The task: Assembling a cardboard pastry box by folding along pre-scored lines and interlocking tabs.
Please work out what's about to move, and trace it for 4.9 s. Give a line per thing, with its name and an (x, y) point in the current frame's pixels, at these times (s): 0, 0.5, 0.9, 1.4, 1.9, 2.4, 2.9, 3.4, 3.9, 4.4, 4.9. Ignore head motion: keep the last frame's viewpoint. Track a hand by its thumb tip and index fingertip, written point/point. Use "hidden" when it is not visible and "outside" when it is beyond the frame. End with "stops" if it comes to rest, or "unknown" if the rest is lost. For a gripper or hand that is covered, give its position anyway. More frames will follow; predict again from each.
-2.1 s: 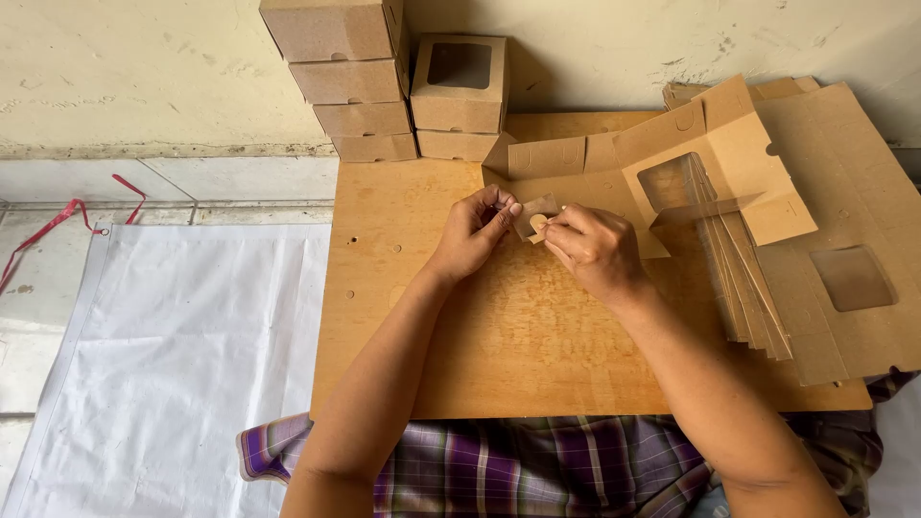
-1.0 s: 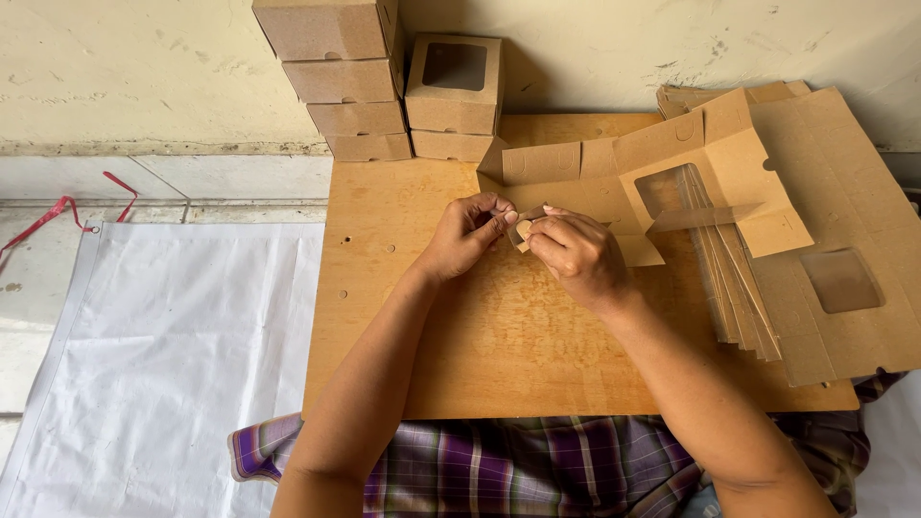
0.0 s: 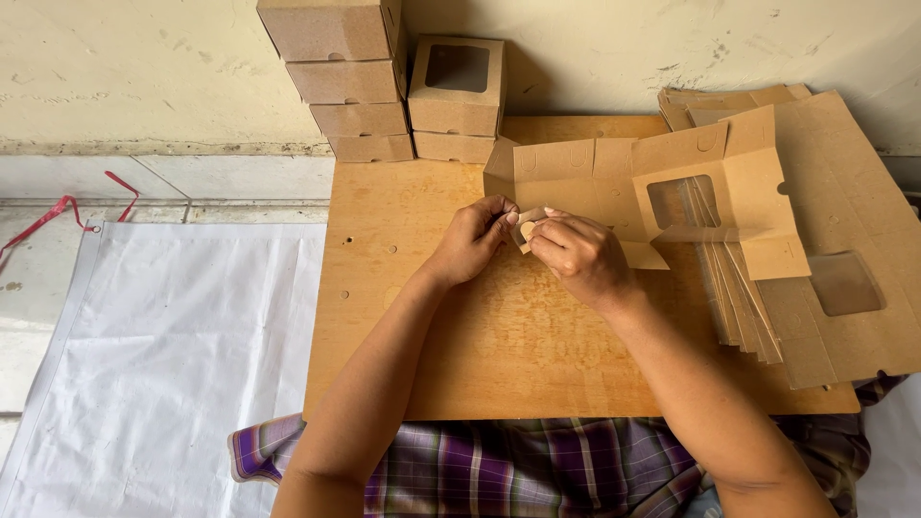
brown cardboard pastry box blank with window: (625, 201) (625, 200) (626, 203) (626, 203) (619, 206) (625, 211) (628, 222) (625, 198) (625, 202) (619, 201) (614, 203)
left hand: (515, 212)/(519, 222) (518, 215)/(519, 221) (520, 219)/(522, 224) (524, 221)/(527, 225) (516, 215)/(512, 220) (513, 213)/(513, 219) (512, 221)/(507, 235) (517, 218)/(514, 221) (516, 213)/(510, 213) (514, 207)/(505, 209) (508, 206)/(500, 207)
right hand: (527, 236)/(537, 246) (528, 236)/(536, 246) (529, 232)/(535, 245) (533, 230)/(540, 246) (526, 241)/(537, 255) (533, 238)/(538, 244) (535, 240)/(537, 246) (540, 231)/(545, 239) (540, 240)/(545, 240) (543, 224)/(547, 236) (538, 242)/(534, 245)

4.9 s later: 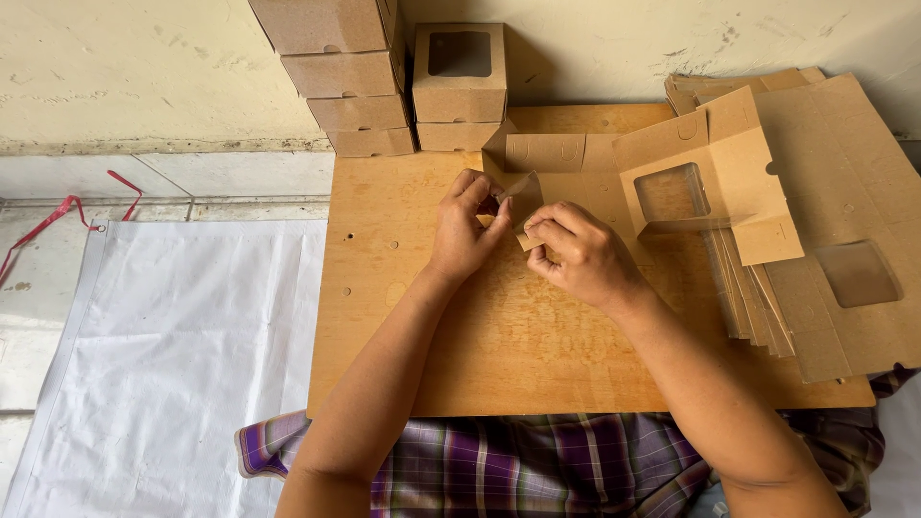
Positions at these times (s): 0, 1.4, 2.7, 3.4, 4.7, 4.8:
left hand: (510, 200)/(502, 201) (520, 205)/(520, 212) (514, 207)/(512, 213) (515, 204)/(516, 214) (525, 210)/(528, 213) (528, 213)/(534, 216)

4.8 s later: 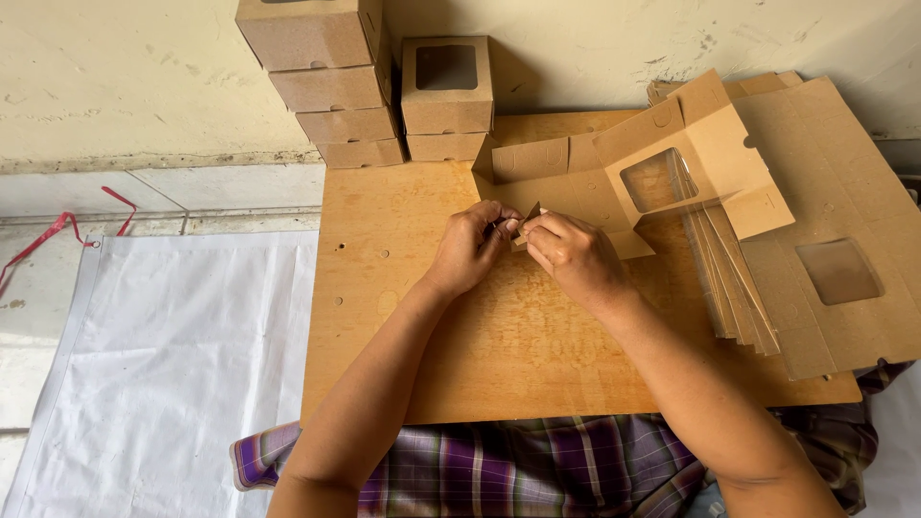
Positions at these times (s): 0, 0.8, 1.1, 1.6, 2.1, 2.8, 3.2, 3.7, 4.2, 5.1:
brown cardboard pastry box blank with window: (607, 190) (613, 183) (615, 191) (613, 179) (612, 199) (622, 169) (624, 152) (603, 117) (446, 141) (430, 161)
left hand: (515, 220)/(520, 222) (517, 242)/(513, 218) (524, 257)/(520, 234) (512, 221)/(503, 224) (488, 197)/(488, 208) (520, 225)/(509, 233) (524, 233)/(514, 238) (548, 239)/(550, 250) (530, 226)/(540, 227) (517, 213)/(524, 225)
right hand: (529, 234)/(539, 246) (539, 228)/(551, 244) (523, 246)/(542, 249) (562, 222)/(569, 214) (543, 244)/(571, 210) (567, 217)/(580, 211) (541, 237)/(550, 239) (544, 237)/(550, 249) (533, 238)/(552, 242) (536, 215)/(540, 215)

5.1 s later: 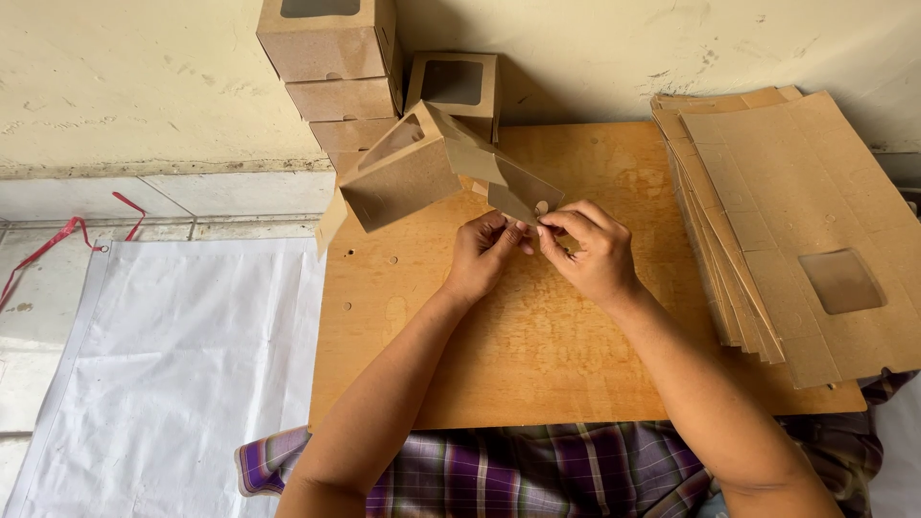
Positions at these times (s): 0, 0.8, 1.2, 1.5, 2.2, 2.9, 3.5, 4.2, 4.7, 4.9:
brown cardboard pastry box blank with window: (439, 170) (438, 192) (438, 181) (437, 175) (439, 173) (444, 175) (435, 184) (464, 148) (475, 141) (476, 145)

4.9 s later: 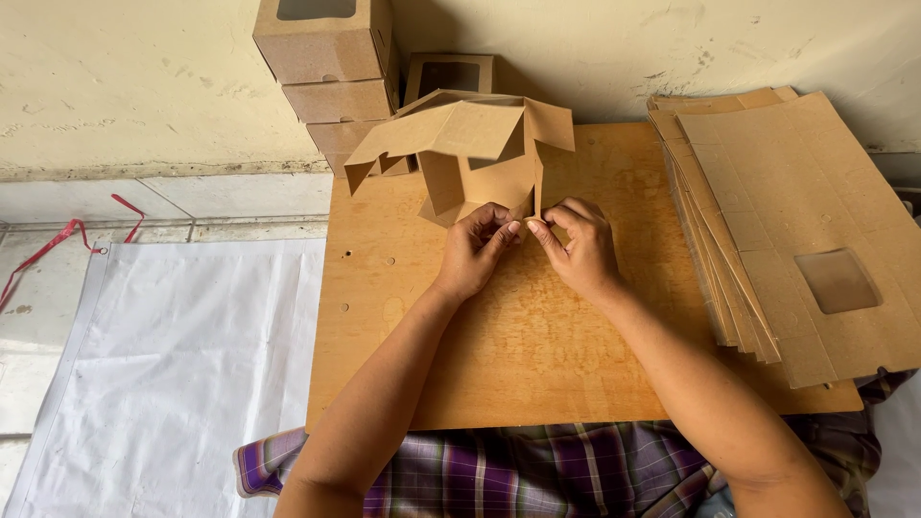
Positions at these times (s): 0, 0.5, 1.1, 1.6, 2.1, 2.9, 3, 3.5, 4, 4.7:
brown cardboard pastry box blank with window: (472, 147) (475, 150) (473, 148) (476, 153) (471, 147) (438, 209) (437, 209) (443, 171) (448, 158) (426, 204)
right hand: (531, 222)/(543, 229) (524, 223)/(538, 227) (524, 228)/(533, 231) (522, 228)/(528, 230) (525, 225)/(531, 227) (527, 229)/(529, 232) (526, 230)/(528, 233) (523, 226)/(532, 227) (525, 228)/(533, 231) (524, 230)/(519, 232)

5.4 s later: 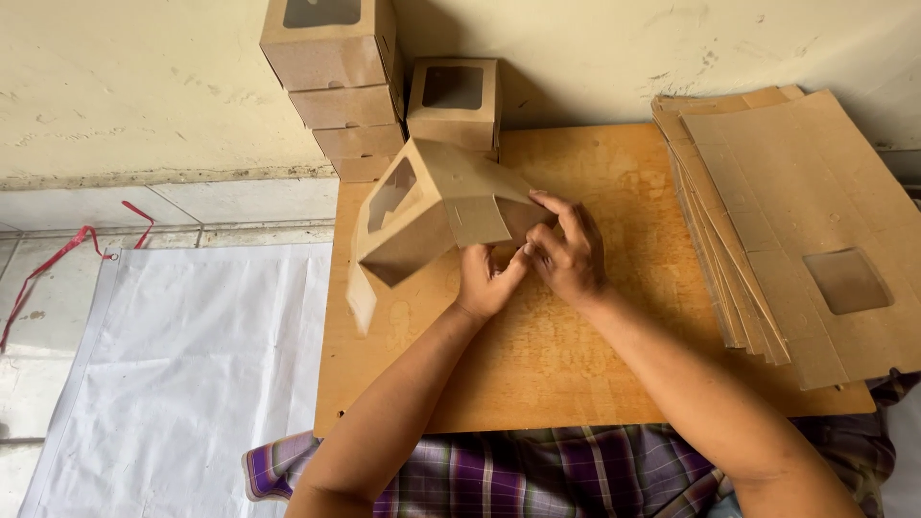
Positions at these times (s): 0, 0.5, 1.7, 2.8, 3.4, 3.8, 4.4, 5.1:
brown cardboard pastry box blank with window: (439, 204) (447, 199) (451, 217) (455, 225) (457, 228) (459, 229) (458, 235) (457, 226)
left hand: (512, 241)/(517, 242) (531, 253)/(488, 207) (517, 222)/(505, 217) (513, 218)/(512, 227) (525, 218)/(515, 225) (528, 220)/(520, 231) stops
right hand: (528, 233)/(538, 242) (550, 208)/(545, 218) (557, 228)/(559, 217) (542, 223)/(551, 207) (532, 233)/(559, 208) (540, 232)/(560, 207) (551, 231)/(554, 216) (555, 230)/(552, 231)

